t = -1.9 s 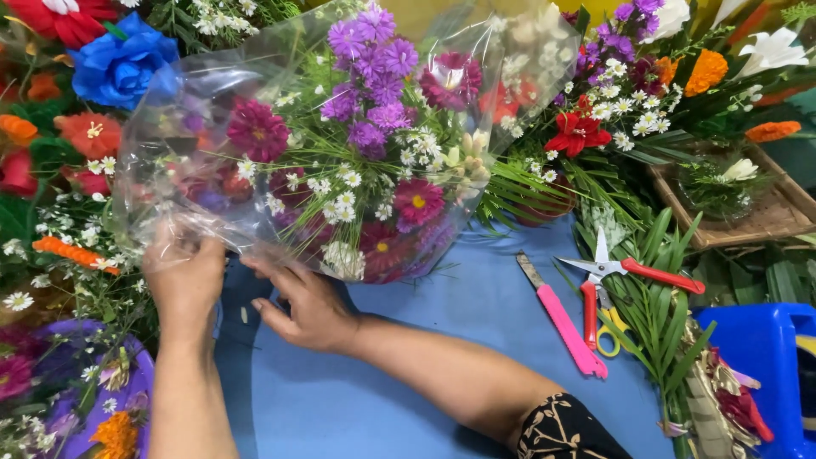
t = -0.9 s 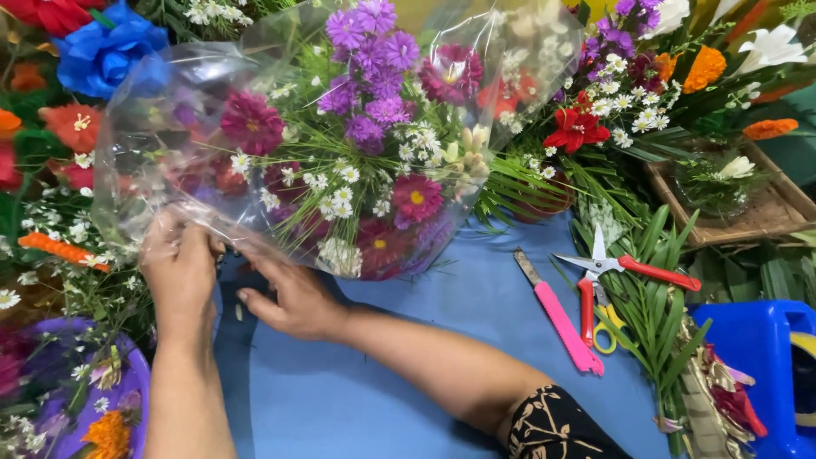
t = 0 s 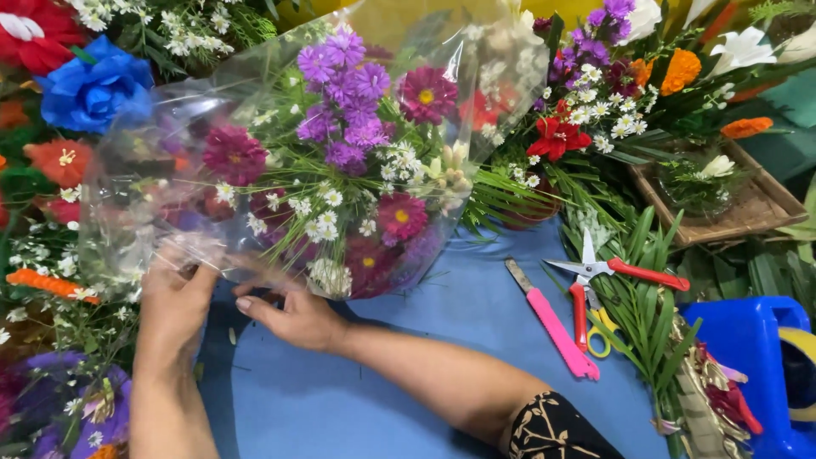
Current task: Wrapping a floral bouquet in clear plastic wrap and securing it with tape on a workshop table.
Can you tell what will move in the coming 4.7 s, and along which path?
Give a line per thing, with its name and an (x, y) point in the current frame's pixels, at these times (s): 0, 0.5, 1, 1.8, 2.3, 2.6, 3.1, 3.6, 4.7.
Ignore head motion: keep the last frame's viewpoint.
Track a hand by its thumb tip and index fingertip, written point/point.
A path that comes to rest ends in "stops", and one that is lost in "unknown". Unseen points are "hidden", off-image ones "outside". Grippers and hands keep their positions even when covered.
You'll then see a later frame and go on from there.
clear plastic bouquet wrap: (319, 166) (312, 166) (310, 170) (301, 162) (298, 155) (295, 157) (296, 161) stops
left hand: (221, 250)/(219, 236) (211, 248)/(205, 244) (207, 245)/(205, 245) (211, 243)/(200, 238) (205, 246)/(197, 240) (204, 245)/(188, 235) (205, 247)/(194, 246) stops
right hand: (241, 305)/(231, 280) (246, 308)/(243, 304) (254, 313)/(234, 283) (309, 399)/(285, 366) (583, 404)/(576, 388) outside outside outside outside

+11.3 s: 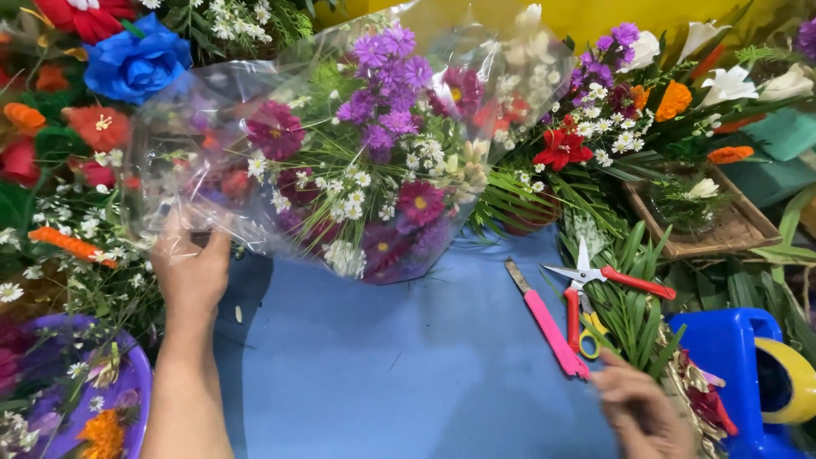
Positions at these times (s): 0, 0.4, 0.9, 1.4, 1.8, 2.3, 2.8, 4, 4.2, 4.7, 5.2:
piece of clear tape: (592, 389) (336, 360) (251, 292) hidden hidden hidden hidden hidden hidden hidden hidden
left hand: (229, 215)/(218, 206) (230, 224)/(222, 215) (231, 219)/(223, 210) (237, 214)/(226, 204) (250, 216)/(236, 212) (252, 215)/(238, 210) (235, 212)/(221, 204) (240, 215)/(225, 203) (242, 213)/(225, 199) (242, 213)/(228, 198) (247, 207)/(229, 193)
right hand: (612, 400)/(612, 400) (351, 366)/(349, 367) (263, 290)/(257, 285) (257, 259)/(251, 238) (252, 258)/(245, 230) (255, 258)/(246, 229) (240, 282)/(251, 234) (248, 273)/(241, 248) (244, 275)/(238, 242) (238, 277)/(239, 235) (247, 272)/(242, 225)

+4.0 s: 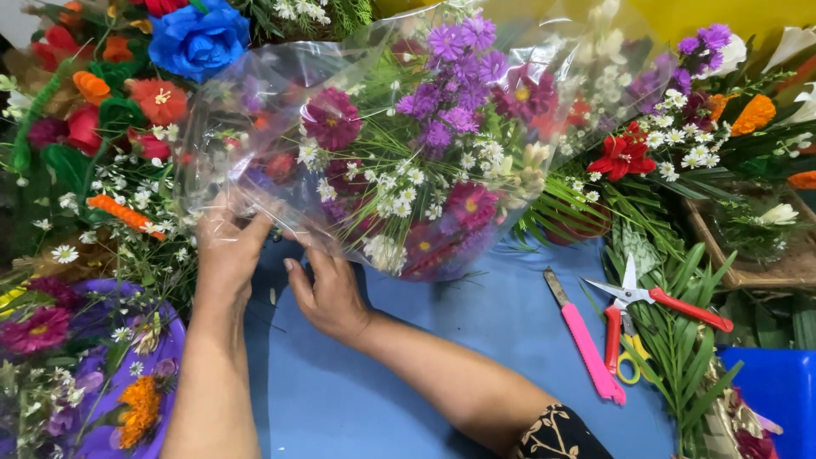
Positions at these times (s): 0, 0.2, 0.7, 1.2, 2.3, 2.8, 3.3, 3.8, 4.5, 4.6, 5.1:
left hand: (285, 199)/(271, 186) (287, 198)/(271, 182) (288, 198)/(275, 181) (293, 192)/(277, 176) (290, 208)/(278, 199) (295, 203)/(282, 194) (293, 204)/(280, 196) (305, 215)/(287, 204) (274, 200)/(272, 192) (273, 201)/(272, 194) (286, 200)/(279, 183)
right hand: (289, 259)/(284, 233) (284, 260)/(282, 227) (278, 261)/(283, 219) (286, 257)/(287, 209) (291, 260)/(289, 223) (293, 263)/(286, 230) (280, 267)/(286, 225) (285, 273)/(296, 225) (287, 280)/(287, 229) (287, 280)/(284, 233) (286, 291)/(274, 258)

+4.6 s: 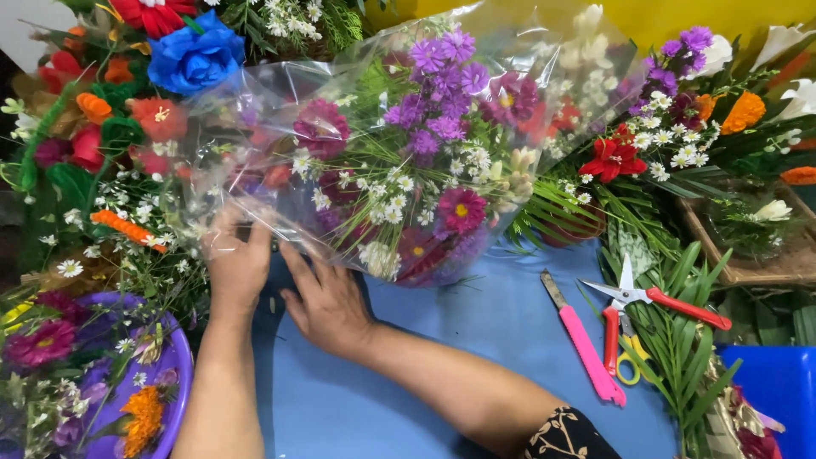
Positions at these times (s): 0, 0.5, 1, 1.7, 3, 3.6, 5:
left hand: (268, 211)/(268, 204) (280, 210)/(273, 194) (313, 232)/(303, 193) (323, 236)/(316, 202) (327, 244)/(300, 215) (268, 212)/(289, 194) (204, 168)/(214, 122)
right hand: (284, 288)/(279, 242) (281, 299)/(268, 267) (313, 343)/(308, 311) (513, 238)/(501, 228) (486, 222)/(485, 232) (486, 228)/(489, 234) (190, 49)/outside

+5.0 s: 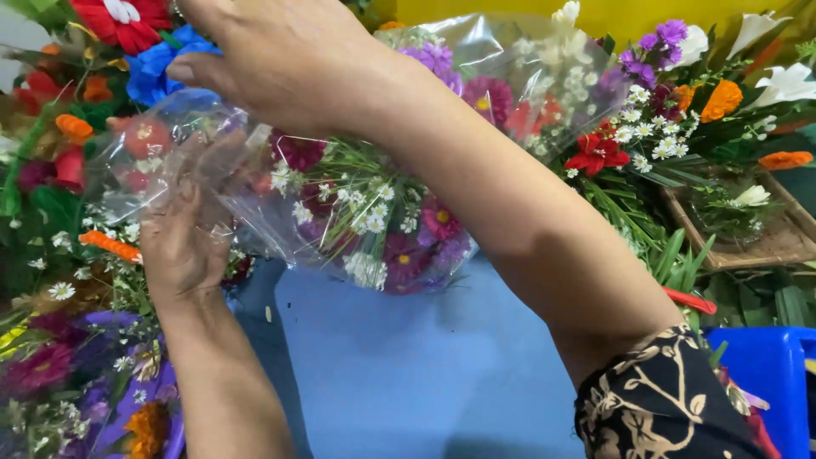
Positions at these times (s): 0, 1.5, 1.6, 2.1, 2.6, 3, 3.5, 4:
left hand: (192, 184)/(199, 136) (176, 180)/(171, 165) (194, 189)/(185, 164) (162, 167)/(162, 172) (136, 160)/(158, 168) (155, 166)/(91, 118) (181, 165)/(142, 131) (166, 169)/(136, 145)
right hand: (172, 68)/(193, 17) (223, 49)/(199, 62) (229, 32)/(200, 52) (214, 31)/(200, 20) (211, 62)/(192, 62) (241, 71)/(212, 57) (231, 78)/(210, 55) (241, 78)/(230, 77)

